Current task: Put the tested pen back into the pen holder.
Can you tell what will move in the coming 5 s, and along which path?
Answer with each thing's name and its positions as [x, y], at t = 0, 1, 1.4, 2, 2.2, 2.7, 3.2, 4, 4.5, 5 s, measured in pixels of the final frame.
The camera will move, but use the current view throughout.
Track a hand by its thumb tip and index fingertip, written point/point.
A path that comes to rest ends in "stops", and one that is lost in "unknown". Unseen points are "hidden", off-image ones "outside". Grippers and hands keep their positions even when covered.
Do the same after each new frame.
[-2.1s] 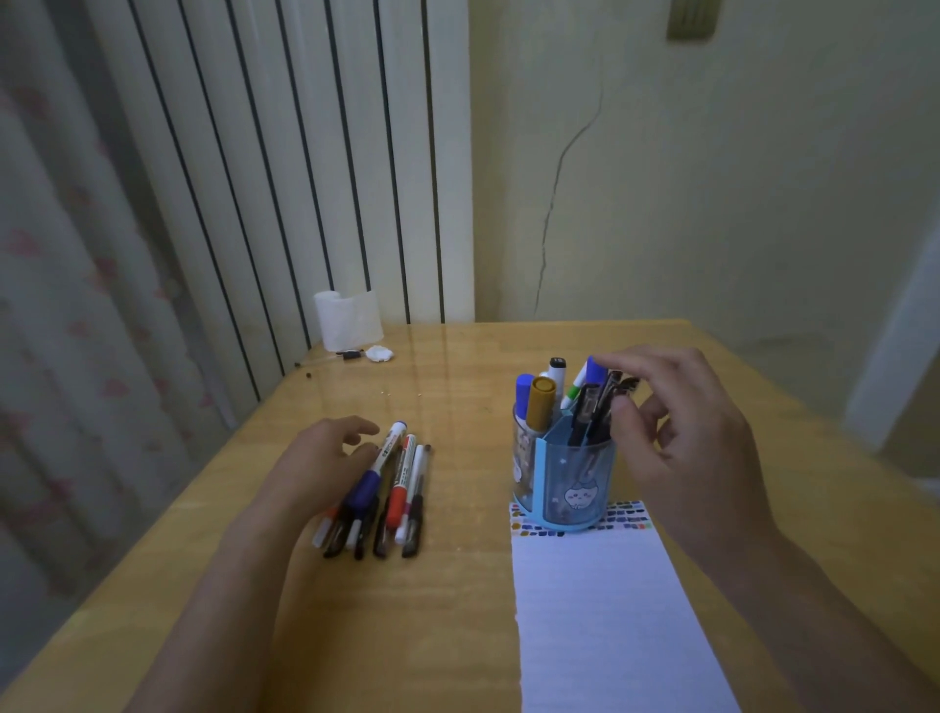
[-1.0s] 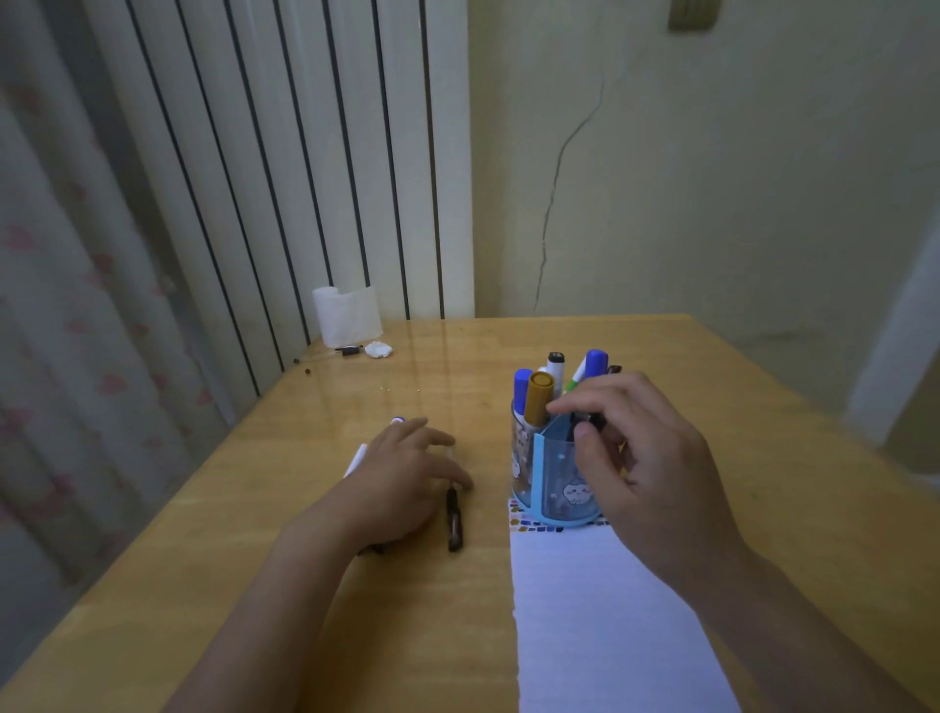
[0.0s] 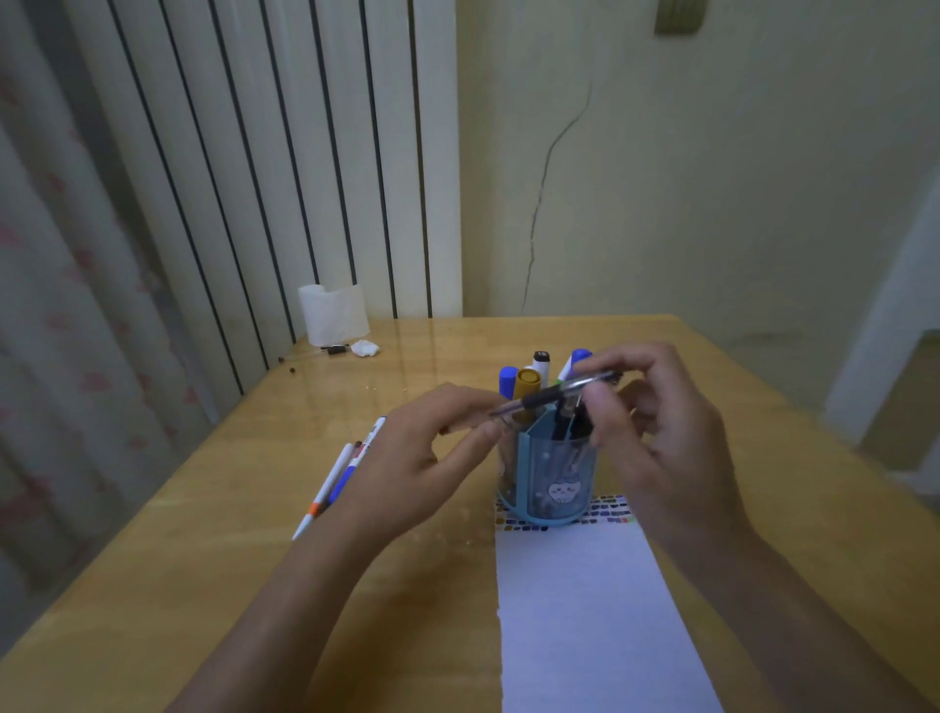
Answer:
black gel pen: [552, 394] [577, 411] hidden hidden hidden hidden hidden hidden hidden hidden
red-capped marker: [385, 482] [385, 482] [385, 482] [416, 500] [422, 483] [448, 423] [552, 416] [605, 394] [608, 377] [675, 369]
white pen with pink band: [394, 488] [394, 488] [398, 489] [442, 490] [483, 496] stops
left hand: [493, 422]/[512, 406] [366, 459]/[412, 456] [366, 471]/[411, 475] [399, 484]/[433, 491] [403, 484]/[438, 483] [454, 427]/[465, 403] [486, 398]/[501, 401] [489, 437]/[525, 414] [499, 441]/[539, 426] [528, 452]/[541, 407]
right hand: [594, 387]/[590, 371] [597, 386]/[596, 366] [591, 403]/[567, 384] [595, 403]/[574, 384] [599, 404]/[577, 382] [580, 406]/[569, 380] [581, 386]/[584, 383] [653, 349]/[643, 319] [644, 335]/[639, 291] [725, 312]/[714, 275]

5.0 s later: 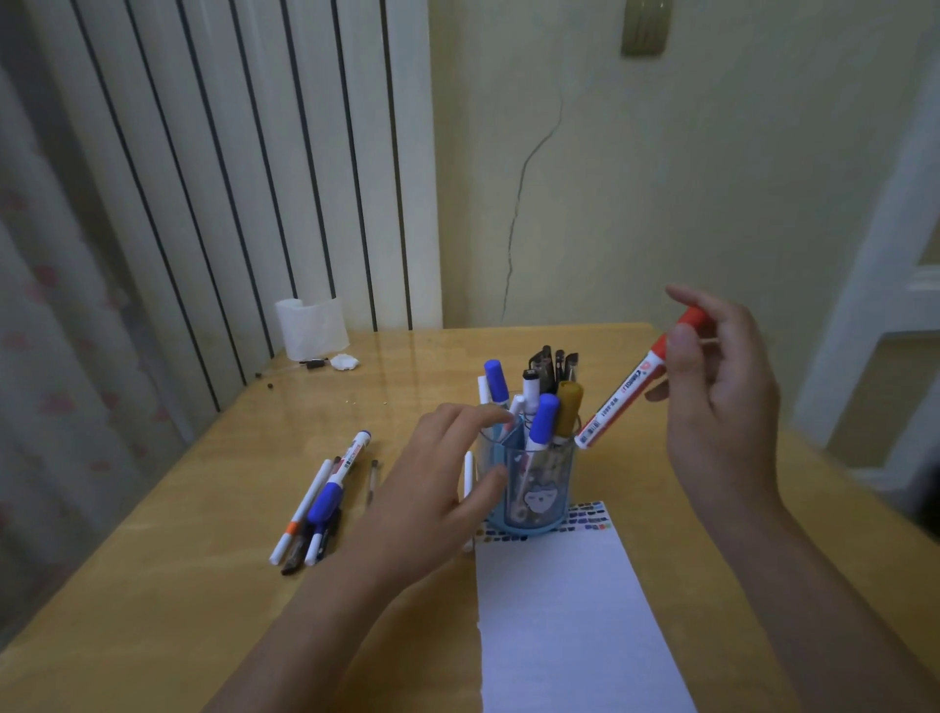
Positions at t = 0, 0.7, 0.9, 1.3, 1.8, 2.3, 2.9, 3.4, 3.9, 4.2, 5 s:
red-capped marker: [640, 379] [567, 396] [561, 415] [552, 443] [554, 376] stops
white pen with pink band: [468, 492] [468, 492] [468, 492] [468, 492] [467, 502] [461, 504] [495, 449] [545, 424] [576, 396] [562, 418] [521, 455]
left hand: [504, 464]/[516, 418] [520, 474]/[526, 382] [512, 471]/[519, 381] [500, 465]/[511, 375] [428, 497]/[474, 497] [458, 516]/[483, 515] [493, 457]/[500, 443] [462, 460]/[491, 412] [443, 447]/[479, 424] [451, 446]/[493, 435] [353, 464]/[402, 471]
right hand: [685, 325]/[673, 289] [571, 352]/[573, 315] [560, 370]/[568, 343] [568, 388]/[557, 392] [540, 431]/[521, 429] [547, 436]/[530, 441] [500, 454]/[507, 444] [582, 384]/[582, 379] [626, 356]/[631, 347] [597, 375]/[604, 346] [569, 415]/[543, 409]

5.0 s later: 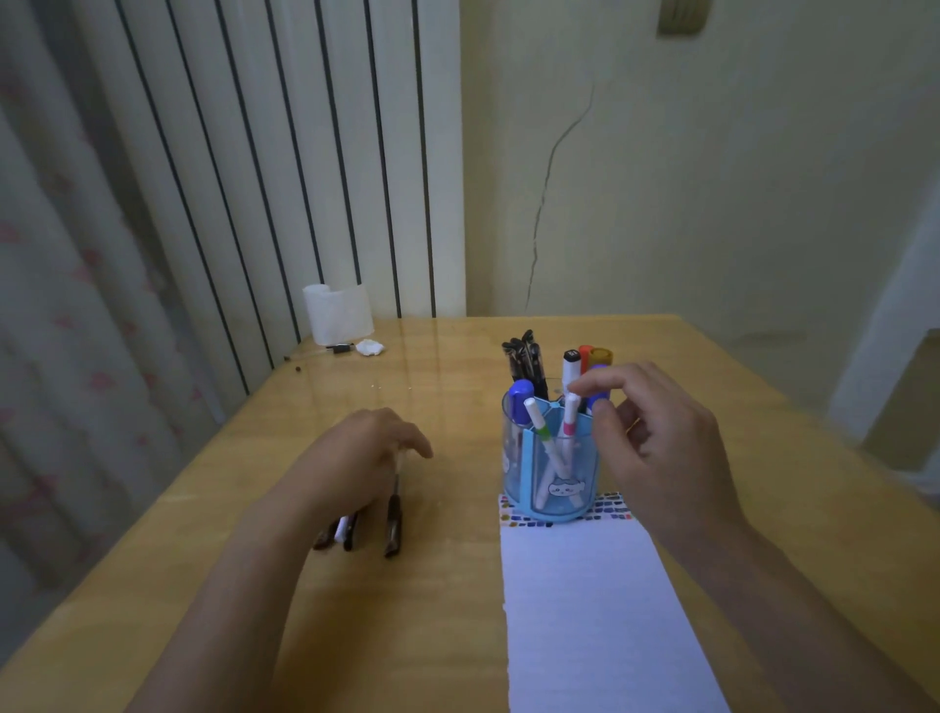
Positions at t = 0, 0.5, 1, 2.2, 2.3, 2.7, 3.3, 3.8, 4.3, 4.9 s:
black gel pen: [395, 507] [402, 508] [432, 485] [588, 410] [598, 407] [613, 407] [671, 370] [660, 364] [585, 405] hidden
left hand: [382, 446]/[430, 454] [381, 474]/[425, 491] [416, 475]/[441, 478] [502, 433]/[523, 422] [487, 425]/[509, 412] [494, 434]/[527, 426] [495, 442]/[528, 422] [478, 438]/[518, 413] [481, 436]/[521, 416] [372, 457]/[419, 452]
right hand: [603, 403]/[576, 396] [602, 404]/[575, 404] [601, 404]/[575, 402] [626, 364]/[627, 385] [636, 356]/[635, 381] [652, 347]/[645, 374] [729, 323]/[698, 305] [714, 320]/[686, 308] [599, 388]/[586, 367] [593, 414]/[561, 408]

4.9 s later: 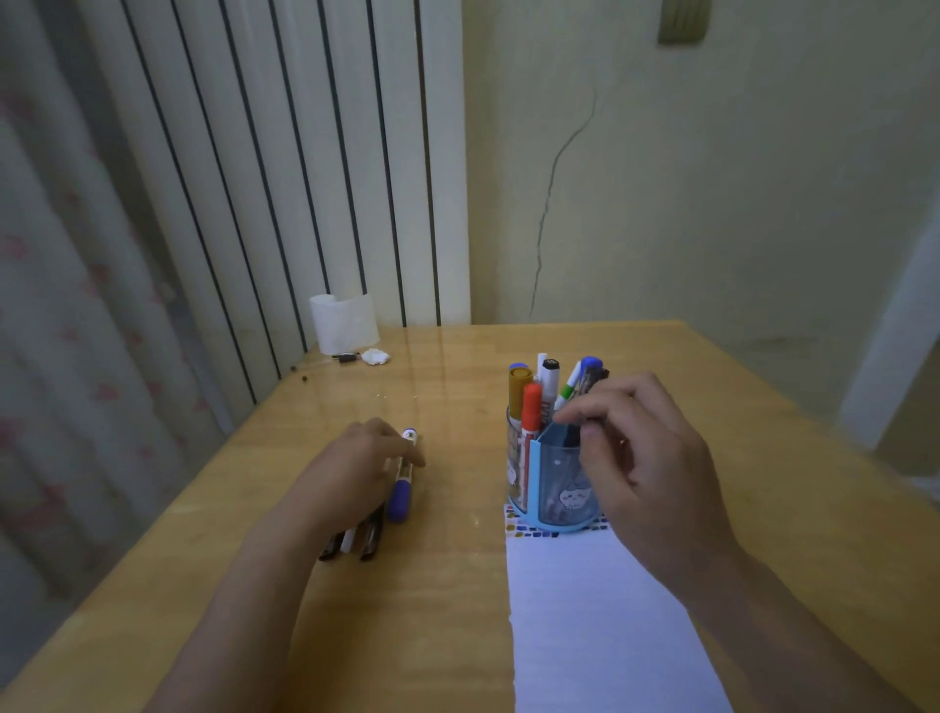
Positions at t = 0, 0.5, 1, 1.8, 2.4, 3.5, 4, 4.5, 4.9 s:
blue-capped marker: [402, 478] [444, 467] [535, 444] [687, 373] [617, 396] [594, 362] stops
black gel pen: [373, 532] [373, 532] [373, 532] [373, 532] [373, 532] [373, 532] [440, 490] [542, 428] [595, 401]
left hand: [376, 467]/[423, 462] [439, 468]/[462, 452] [539, 463]/[540, 428] [480, 441]/[507, 430] [486, 445]/[522, 418] [357, 479]/[414, 477] [420, 476]/[441, 475] [513, 453]/[523, 439] [494, 443]/[518, 406]
right hand: [595, 424]/[564, 418] [593, 429]/[568, 435] [538, 452]/[547, 440] [727, 347]/[717, 341] [642, 377]/[667, 331] [580, 434]/[555, 416] [578, 434]/[550, 426] [549, 442]/[545, 422] [612, 384]/[613, 376]

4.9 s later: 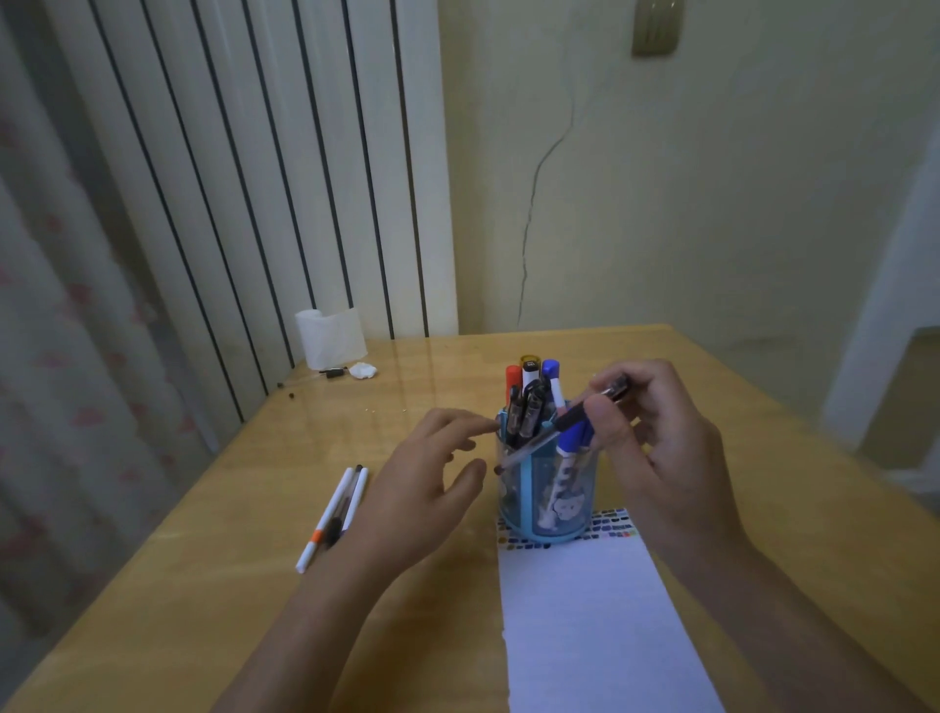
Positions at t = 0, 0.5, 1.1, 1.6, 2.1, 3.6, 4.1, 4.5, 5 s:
black gel pen: [564, 423] [613, 401] [596, 415] [583, 410] hidden hidden hidden hidden hidden
white pen with blue band: [354, 503] [354, 503] [354, 503] [354, 503] [346, 525] [487, 439] [584, 452] [608, 426] [629, 390]
left hand: [482, 457]/[504, 418] [471, 452]/[507, 426] [478, 459]/[520, 443] [473, 455]/[515, 438] [348, 495]/[387, 474] [463, 463]/[468, 455] [482, 446]/[504, 414] [462, 436]/[494, 427] [481, 457]/[521, 437]
right hand: [595, 394]/[595, 387] [653, 366]/[643, 335] [605, 383]/[638, 351] [592, 409]/[594, 400] [571, 439]/[556, 406] [550, 450]/[530, 431] [597, 399]/[598, 433] [630, 375]/[618, 411] [652, 359]/[639, 346]

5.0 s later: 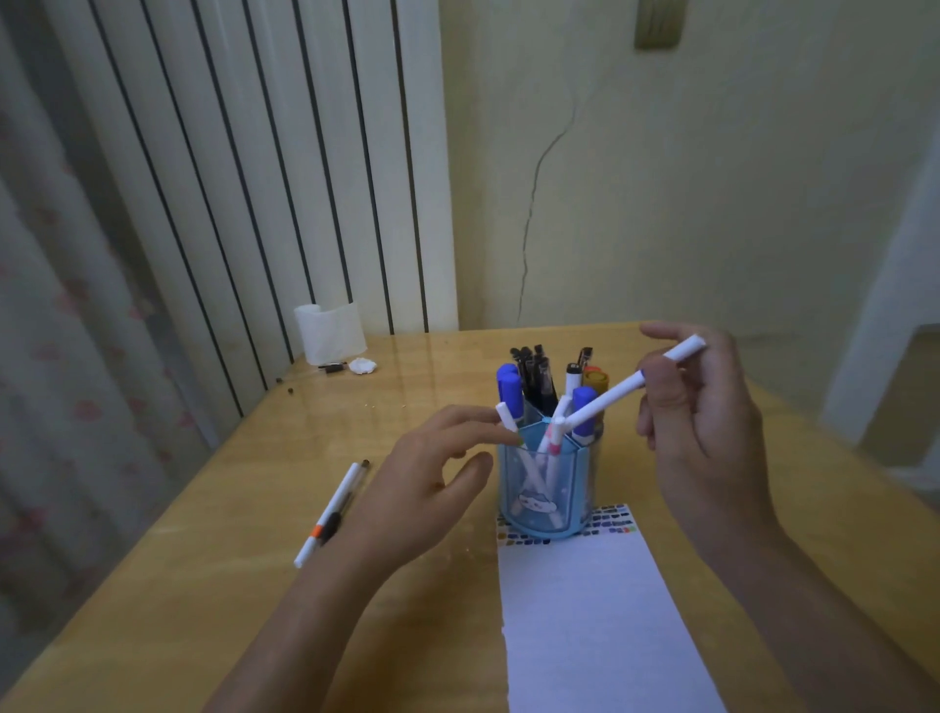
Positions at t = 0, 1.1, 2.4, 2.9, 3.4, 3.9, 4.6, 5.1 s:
white pen with blue band: [632, 384] [555, 450] [555, 450] [555, 450] [555, 450] [555, 450] hidden hidden
black gel pen: [339, 512] hidden [358, 520] [425, 512] [521, 433] [633, 381] [682, 364] [609, 394]
left hand: [481, 452]/[521, 432] [476, 447]/[516, 438] [350, 496]/[393, 488] [400, 506]/[408, 502] [484, 444]/[490, 433] [510, 458]/[530, 443] [479, 449]/[509, 438] [477, 453]/[508, 434]
right hand: [654, 353]/[641, 340] [568, 432]/[531, 382] [575, 436]/[536, 414] [571, 438]/[533, 421] [541, 446]/[529, 422] [671, 342]/[653, 379] [708, 329]/[687, 332] [607, 387]/[643, 332]

